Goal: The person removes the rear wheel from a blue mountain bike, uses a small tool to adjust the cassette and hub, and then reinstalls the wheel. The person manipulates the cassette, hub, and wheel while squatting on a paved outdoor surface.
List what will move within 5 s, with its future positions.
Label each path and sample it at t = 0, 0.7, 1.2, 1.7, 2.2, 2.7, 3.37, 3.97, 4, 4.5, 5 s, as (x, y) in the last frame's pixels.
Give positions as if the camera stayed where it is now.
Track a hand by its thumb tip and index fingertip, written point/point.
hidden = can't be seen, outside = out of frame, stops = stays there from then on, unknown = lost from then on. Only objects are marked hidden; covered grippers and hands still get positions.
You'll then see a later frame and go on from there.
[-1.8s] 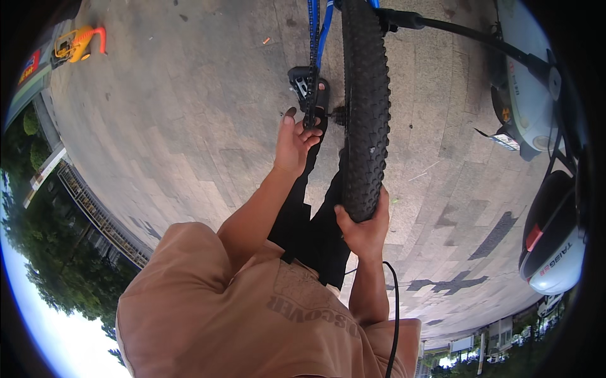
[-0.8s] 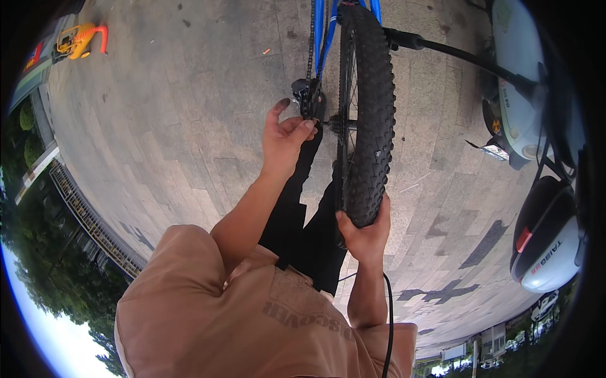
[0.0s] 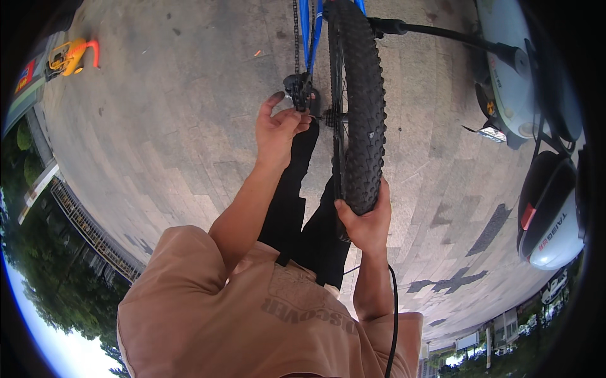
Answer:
bicycle rear wheel with knobby black tire: (358, 113) (355, 123) (360, 114) (356, 115) (339, 113) (345, 115) (340, 95) (346, 94) (344, 94) (340, 93) (329, 87)
left hand: (298, 113)/(284, 95) (290, 110)/(276, 92) (294, 111)/(281, 95) (300, 115)/(290, 99) (294, 113)/(285, 100) (283, 112)/(280, 101) (287, 115)/(283, 103) (292, 119)/(285, 105) stops
right hand: (339, 201)/(367, 169) (338, 205)/(370, 169) (342, 208)/(374, 173) (339, 219)/(371, 183) (313, 229)/(354, 189) (310, 222)/(359, 175) (311, 205)/(360, 156) (322, 202)/(366, 156) (321, 201)/(365, 155) (319, 198)/(360, 155) (309, 198)/(354, 153)

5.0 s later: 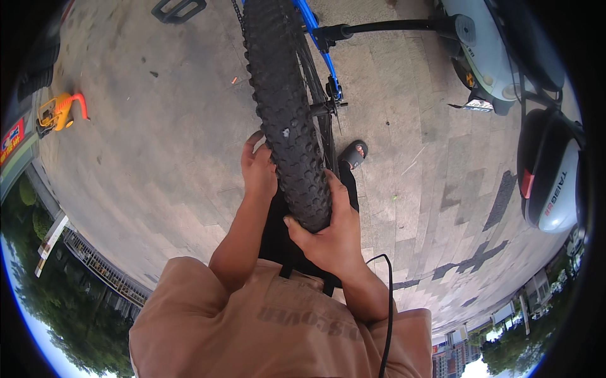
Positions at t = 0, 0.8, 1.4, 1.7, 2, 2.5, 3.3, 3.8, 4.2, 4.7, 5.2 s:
bicycle rear wheel with knobby black tire: (288, 112) (292, 118) (296, 115) (293, 111) (295, 110) (293, 100) (289, 98) (288, 100) (307, 100) (301, 104) (308, 119)
left hand: (270, 146)/(263, 131) (256, 146)/(260, 147) (247, 145)/(264, 136) (249, 148)/(266, 141) (260, 141)/(264, 142) (242, 149)/(262, 140) (251, 152)/(275, 147) (252, 154)/(262, 145) (274, 149)/(268, 135) (282, 148)/(275, 135) (276, 148)/(267, 133)
right hand: (292, 219)/(325, 169) (281, 235)/(313, 188) (290, 228)/(320, 181) (286, 226)/(320, 174) (286, 224)/(320, 172) (285, 212)/(322, 157) (272, 208)/(313, 143) (279, 213)/(319, 149) (299, 212)/(338, 156) (306, 205)/(342, 155) (296, 222)/(336, 170)

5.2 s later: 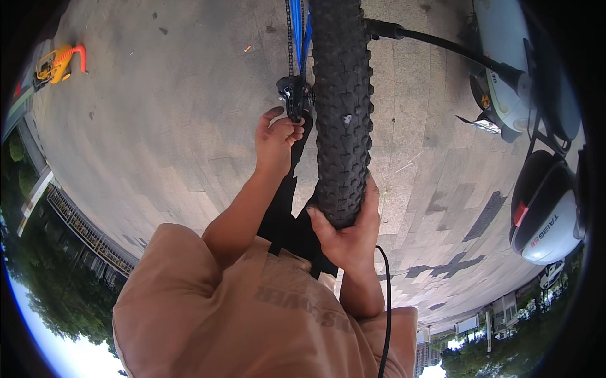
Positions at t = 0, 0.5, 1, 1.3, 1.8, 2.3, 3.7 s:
bicycle rear wheel with knobby black tire: (342, 109) (336, 114) (357, 115) (344, 112) (361, 108) (349, 101) (304, 96)
left hand: (291, 127)/(282, 110) (283, 122)/(279, 109) (298, 122)/(291, 108) (302, 123)/(297, 110) (303, 126)/(297, 112) (303, 129)/(298, 115) (312, 132)/(307, 114)
right hand: (310, 210)/(360, 166) (319, 229)/(365, 182) (341, 240)/(388, 194) (345, 253)/(399, 200) (356, 266)/(426, 192) (354, 261)/(422, 177) (340, 262)/(417, 182)

